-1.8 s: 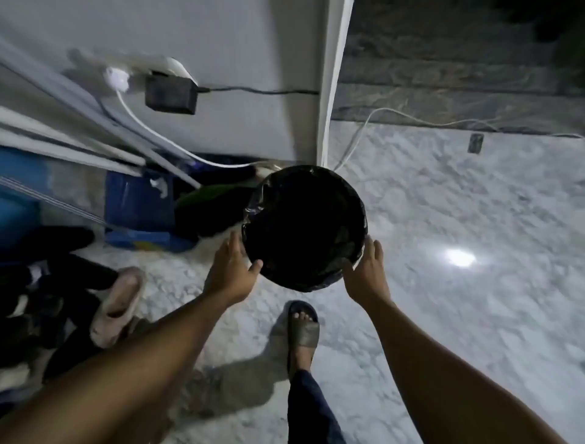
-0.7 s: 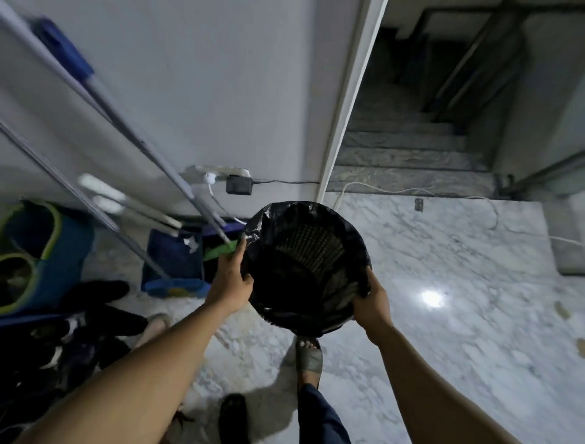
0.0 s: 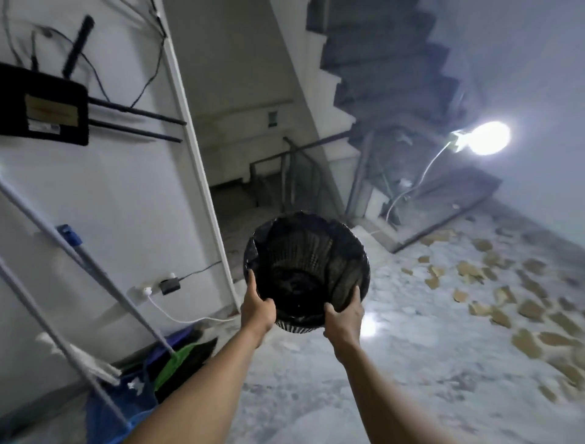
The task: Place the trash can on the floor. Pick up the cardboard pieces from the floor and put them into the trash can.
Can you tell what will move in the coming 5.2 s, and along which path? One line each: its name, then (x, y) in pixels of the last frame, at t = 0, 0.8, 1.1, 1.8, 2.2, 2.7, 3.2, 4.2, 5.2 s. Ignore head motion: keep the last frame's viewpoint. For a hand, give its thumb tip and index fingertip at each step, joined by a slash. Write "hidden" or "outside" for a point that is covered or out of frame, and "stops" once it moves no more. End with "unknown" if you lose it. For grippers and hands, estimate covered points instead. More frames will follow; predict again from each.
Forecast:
black mesh trash can with liner: (306, 272) outside outside outside (567, 242) (578, 255) (566, 264) (512, 265) (512, 265)
bunch of torn brown cardboard pieces: hidden hidden hidden hidden hidden (531, 279) (531, 279) (511, 286) (509, 290)
bunch of small torn cardboard scraps: hidden hidden hidden hidden hidden (497, 295) (493, 296) (487, 299) (484, 302)
left hand: (265, 302)/(250, 267) outside/(574, 287) outside (555, 246)/(550, 234) (547, 243)/(554, 233) (552, 263)/(548, 253) (547, 268)/(543, 258) (483, 309)/(485, 302) (476, 310)/(478, 305)
right hand: (325, 304)/(353, 284) outside outside outside (572, 266)/outside (577, 278)/outside (566, 283)/(584, 283) (496, 315)/(499, 307) (491, 309)/(506, 309)

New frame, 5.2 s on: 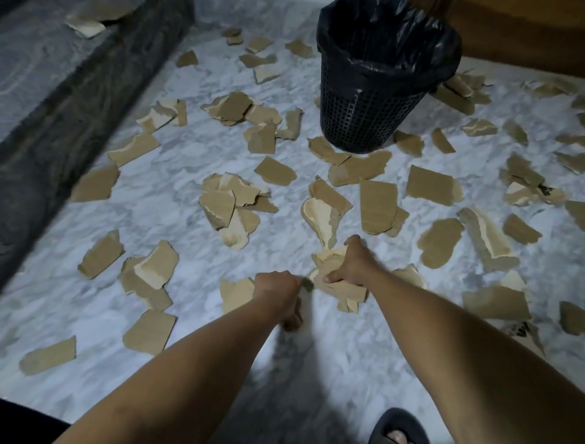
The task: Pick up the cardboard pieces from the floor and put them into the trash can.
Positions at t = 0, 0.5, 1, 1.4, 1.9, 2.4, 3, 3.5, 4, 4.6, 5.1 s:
bunch of torn brown cardboard pieces: (336, 276) (327, 247) (175, 222) (127, 258) (73, 273) (14, 333) (51, 311) (51, 303) (143, 209) (168, 232) (282, 200)
bunch of small torn cardboard scraps: (294, 313) (261, 308) (231, 297) (140, 322) (126, 353) (113, 375) (55, 360) (52, 349) (106, 255) (138, 235) (229, 224)
left hand: (294, 312)/(293, 289) (280, 304)/(270, 285) (231, 305)/(231, 297) (147, 326)/(145, 317) (140, 335)/(138, 323) (150, 351)/(123, 332) (83, 351)/(66, 343) (79, 341)/(67, 333) (113, 257)/(112, 254) (150, 234)/(142, 235) (223, 220)/(218, 214)
right hand: (322, 280)/(347, 246) (309, 239)/(329, 232) (182, 229)/(191, 230) (161, 276)/(160, 247) (134, 258)/(163, 238) (115, 302)/(135, 280) (132, 280)/(155, 264) (135, 281)/(151, 268) (183, 209)/(214, 199) (180, 243)/(197, 228) (287, 198)/(296, 190)

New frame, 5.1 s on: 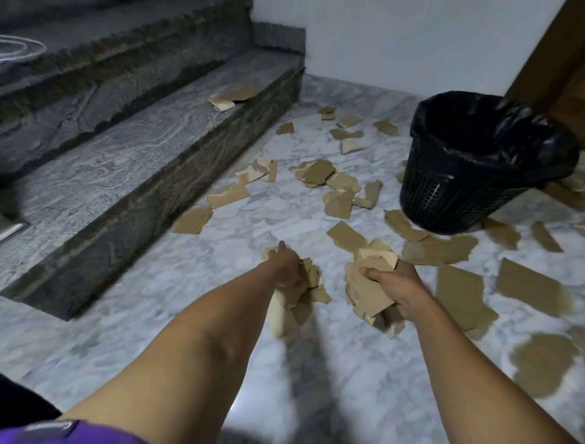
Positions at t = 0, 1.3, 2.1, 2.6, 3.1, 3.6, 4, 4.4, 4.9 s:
bunch of torn brown cardboard pieces: (370, 286) (286, 286) (322, 288) (310, 304) (334, 295) (376, 295) (380, 284) (377, 283) (373, 282)
bunch of small torn cardboard scraps: (297, 284) (225, 316) (288, 322) (278, 340) (275, 327) (315, 278) (341, 230) (337, 242) (332, 255)
left hand: (289, 275)/(285, 268) (232, 318)/(224, 300) (279, 323)/(280, 317) (282, 337)/(283, 334) (276, 328)/(275, 318) (314, 274)/(313, 272) (348, 227)/(341, 213) unknown
right hand: (359, 269)/(369, 263) (281, 293)/(293, 280) (314, 278)/(327, 275) (299, 307)/(316, 294) (319, 294)/(342, 284) (367, 301)/(384, 282) (389, 271)/(395, 269) unknown

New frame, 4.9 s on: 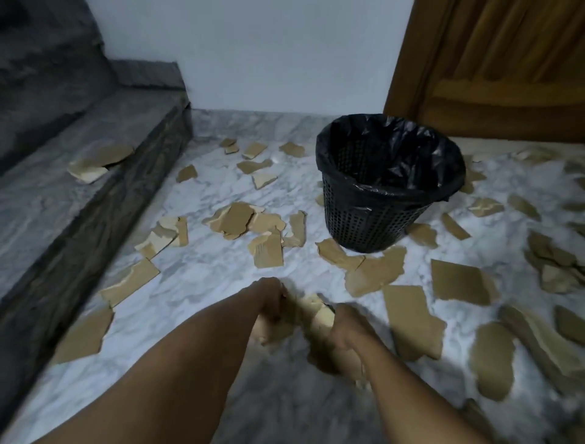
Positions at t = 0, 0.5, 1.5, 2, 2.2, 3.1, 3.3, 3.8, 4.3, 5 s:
bunch of torn brown cardboard pieces: (327, 337) (363, 149) hidden hidden hidden hidden hidden hidden hidden hidden
bunch of small torn cardboard scraps: (277, 318) (289, 126) hidden hidden hidden hidden hidden hidden hidden hidden
bunch of cardboard scraps with red print: (87, 170) (87, 170) (87, 170) (80, 171) (81, 179) (127, 299) (109, 326) (113, 339) (143, 290) (165, 234)
bunch of brown and cream cardboard pieces: (112, 154) (112, 154) (112, 154) (112, 154) (115, 153) (160, 258) (173, 266) (200, 287) (198, 302) (190, 298)
left hand: (282, 318)/(277, 297) (292, 122)/(284, 122) (180, 132)/(165, 129) (107, 182)/(66, 156) (101, 187)/(77, 173) (124, 296)/(110, 297) (116, 323)/(89, 321) (104, 339)/(99, 332) (136, 303)/(133, 288) (155, 241)/(147, 230)
right hand: (325, 325)/(333, 310) (376, 120)/(411, 115) (238, 109)/(243, 116) (135, 172)/(136, 168) (137, 177)/(128, 179) (155, 252)/(157, 229) (166, 260)/(163, 235) (188, 293)/(189, 257) (191, 306)/(198, 279) (184, 299)/(192, 274)

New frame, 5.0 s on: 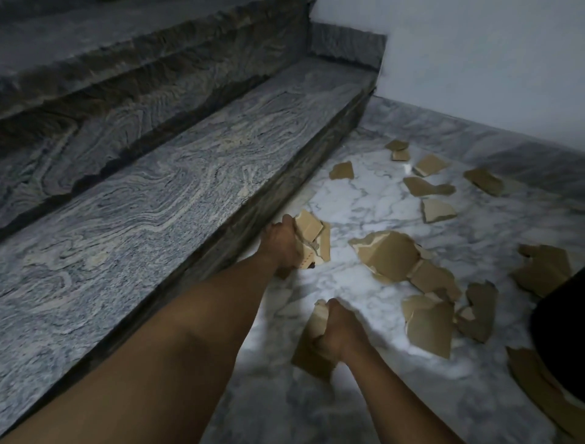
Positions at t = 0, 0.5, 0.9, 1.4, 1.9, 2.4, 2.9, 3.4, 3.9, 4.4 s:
bunch of cardboard scraps with red print: (307, 244) (278, 275) (268, 286) (268, 284) (299, 283) (297, 284) (284, 276) (346, 318) (301, 321) (280, 313)
bunch of brown and cream cardboard pieces: (315, 342) (314, 332) (311, 248) (309, 251) (397, 254) (354, 287) (448, 292) (463, 337) (383, 322) (342, 342)
left hand: (299, 252)/(293, 233) (284, 288)/(255, 235) (275, 299)/(248, 252) (274, 300)/(254, 254) (304, 296)/(274, 247) (307, 297)/(277, 250) (295, 281)/(283, 273) (343, 322)/(322, 299) (300, 332)/(292, 316) (286, 322)/(275, 307)
right hand: (309, 341)/(322, 308) (311, 322)/(320, 308) (306, 241)/(325, 250) (308, 246)/(323, 241) (399, 251)/(417, 260) (359, 290)/(370, 270) (426, 287)/(435, 286) (446, 331)/(466, 324) (370, 314)/(402, 296) (335, 346)/(385, 306)

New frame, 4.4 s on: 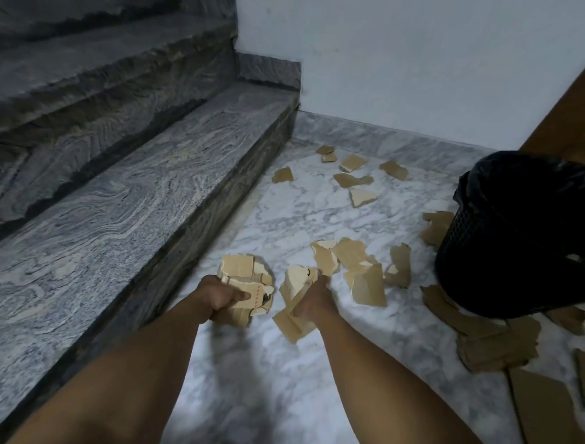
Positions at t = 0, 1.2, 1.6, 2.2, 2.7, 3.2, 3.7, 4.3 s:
bunch of cardboard scraps with red print: (244, 289) (271, 303) (271, 302) (363, 314) (356, 310) (334, 280) (329, 275) (335, 276)
bunch of brown and cream cardboard pieces: (298, 303) (327, 311) (376, 262) (389, 269) (387, 266) (340, 242) (350, 238) (383, 244)
left hand: (250, 299)/(240, 291) (278, 314)/(259, 299) (279, 313)/(263, 301) (365, 319)/(338, 298) (356, 314)/(340, 289) (335, 280)/(324, 261) (332, 281)/(312, 254) (337, 279)/(326, 248)
right hand: (294, 312)/(330, 273) (325, 318)/(336, 296) (367, 268)/(380, 263) (375, 274)/(405, 282) (371, 271)/(391, 273) (337, 252)/(344, 250) (344, 240)/(353, 236) (383, 250)/(387, 252)

